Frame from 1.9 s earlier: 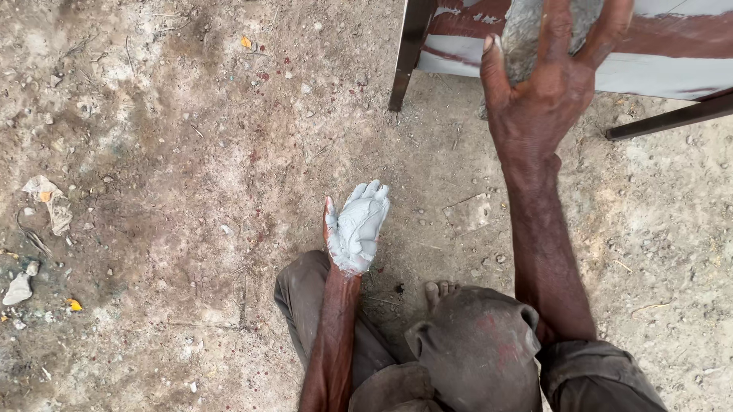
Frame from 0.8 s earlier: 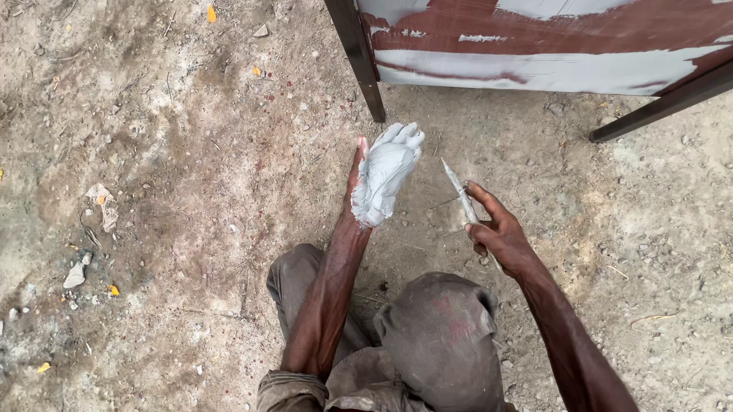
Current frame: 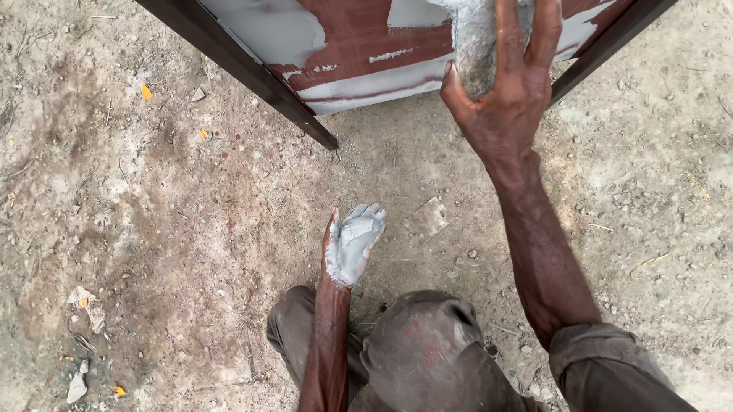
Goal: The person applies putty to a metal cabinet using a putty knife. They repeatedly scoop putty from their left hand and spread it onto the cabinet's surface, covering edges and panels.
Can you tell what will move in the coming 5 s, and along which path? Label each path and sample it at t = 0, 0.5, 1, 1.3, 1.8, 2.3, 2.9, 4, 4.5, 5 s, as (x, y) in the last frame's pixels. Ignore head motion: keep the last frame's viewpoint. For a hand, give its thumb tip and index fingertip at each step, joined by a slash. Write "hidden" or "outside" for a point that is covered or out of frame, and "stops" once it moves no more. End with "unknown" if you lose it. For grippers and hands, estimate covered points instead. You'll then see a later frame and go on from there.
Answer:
wide metal putty knife: (479, 29) (465, 36) (445, 93) (478, 13) (459, 43) (450, 185) (431, 177) (504, 154) outside outside
left hand: (332, 211)/(365, 203) (334, 233)/(364, 229) (338, 233)/(368, 226) (340, 228)/(370, 219) (343, 228)/(372, 220) (357, 173)/(391, 163) (315, 160)/(365, 137) (326, 161)/(370, 157) (337, 189)/(377, 185) (337, 198)/(374, 194)
right hand: (462, 70)/outside (444, 64)/(485, 12) (437, 136)/(460, 89) (461, 80)/(501, 12) (453, 93)/(476, 38) (465, 198)/(446, 171) (442, 224)/(424, 176) (510, 181)/(508, 140) outside outside

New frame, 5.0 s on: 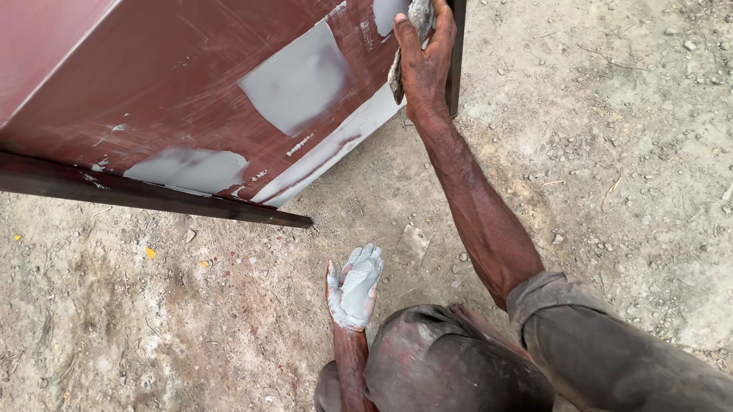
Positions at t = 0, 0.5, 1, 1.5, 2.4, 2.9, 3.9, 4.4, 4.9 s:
wide metal putty knife: (417, 23) (381, 42) (419, 176) (406, 211) (386, 46) (455, 142) (459, 195) (375, 18) (381, 40)
left hand: (328, 265)/(359, 247) (329, 272)/(358, 254) (308, 233)/(342, 198) (273, 249)/(305, 197) (309, 262)/(339, 237) (325, 221)/(355, 195) (317, 249)/(352, 204) (306, 275)/(340, 238) (302, 281)/(339, 250)
right hand: (400, 11)/outside (353, 26)/outside (452, 182)/(410, 175) (427, 234)/(406, 195) (404, 89)/(406, 35) (469, 165)/(445, 132) (479, 202)/(446, 197) (404, 70)/(400, 0) (404, 83)/(402, 27)

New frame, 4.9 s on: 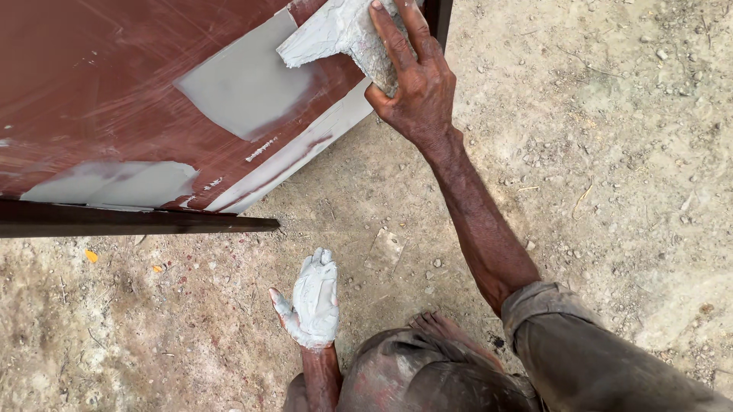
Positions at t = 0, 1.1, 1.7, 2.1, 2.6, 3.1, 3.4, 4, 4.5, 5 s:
wide metal putty knife: (355, 31) (367, 248) (381, 238) (378, 248) (370, 263) (383, 274) (421, 185) (408, 102) (385, 102) (392, 192)
left hand: (268, 291)/(308, 254) (284, 257)/(319, 212) (301, 223)/(324, 206) (278, 234)/(309, 212) (295, 260)/(326, 219) (311, 203)/(350, 198) (283, 240)/(321, 220) (309, 301)/(339, 283) (309, 311)/(339, 291) (303, 243)/(323, 219)
right hand: (380, 80)/(380, 19) (401, 277)/(372, 235) (394, 247)/(375, 231) (412, 245)/(373, 252) (403, 292)/(370, 256) (411, 295)/(386, 262) (426, 205)/(420, 174) (396, 107)/(422, 79) (366, 93)/(403, 74) (395, 205)/(388, 173)

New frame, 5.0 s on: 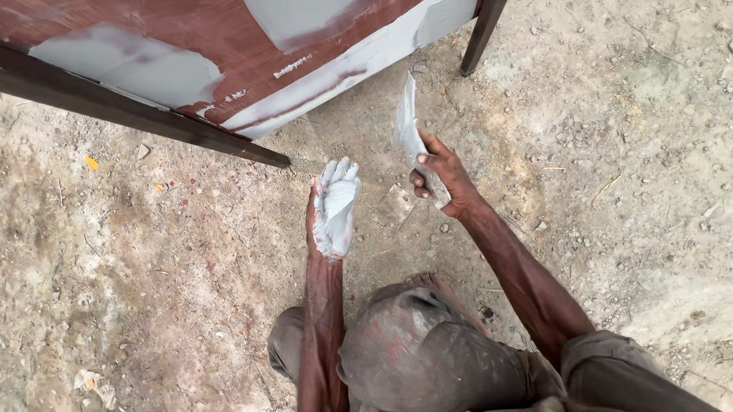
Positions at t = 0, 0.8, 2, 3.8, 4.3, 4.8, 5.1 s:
wide metal putty knife: (415, 147) (469, 54) (311, 115) hidden hidden hidden hidden
left hand: (314, 182)/(337, 163) (311, 232)/(338, 222) (280, 282)/(307, 261) (303, 255)/(327, 225) (310, 257)/(336, 230) (313, 263)/(338, 237) (315, 257)/(339, 233)
right hand: (416, 159)/(413, 127) (469, 58)/(484, 26) (291, 111)/(340, 84) (351, 83)/(315, 84) unknown

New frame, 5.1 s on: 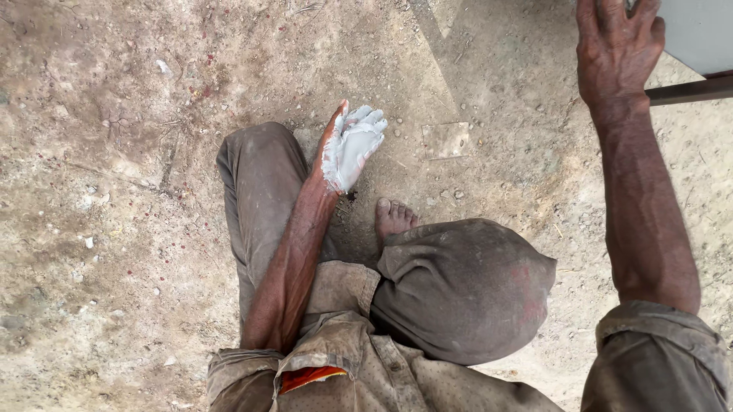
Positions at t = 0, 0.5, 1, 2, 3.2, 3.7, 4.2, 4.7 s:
wide metal putty knife: hidden (508, 97) (483, 139) (637, 104) (510, 42) (436, 135) (641, 98) (588, 72)
left hand: (342, 103)/(370, 107) (409, 45)/(448, 53) (348, 36)/(404, 21) (315, 86)/(366, 84) (323, 61)/(366, 64) (388, 57)/(446, 59) (344, 54)/(392, 58) (317, 87)/(360, 89)
right hand: (607, 21)/outside (486, 147)/(531, 91) (471, 173)/(485, 131) (684, 85)/(703, 74) (507, 64)/(536, 35) (429, 185)/(452, 133) (633, 98)/(665, 92) (652, 57)/(660, 55)

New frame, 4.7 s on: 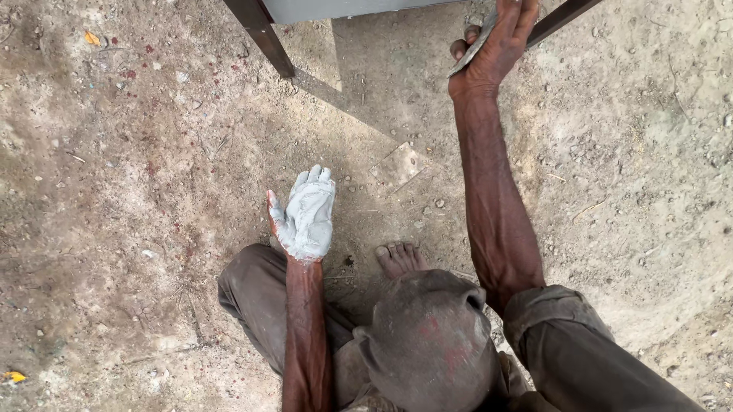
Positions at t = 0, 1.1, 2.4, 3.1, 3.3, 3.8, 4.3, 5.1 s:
wide metal putty knife: (481, 37) (383, 184) hidden (404, 146) (355, 208) (407, 113) hidden hidden
left hand: (265, 196)/(304, 170) (261, 167)/(298, 116) (263, 222)/(294, 193) (276, 193)/(320, 161) (281, 186)/(310, 146) (242, 201)/(276, 165) (262, 211)/(288, 182) (275, 210)/(303, 182)
right hand: outside (403, 217)/(382, 176) unknown

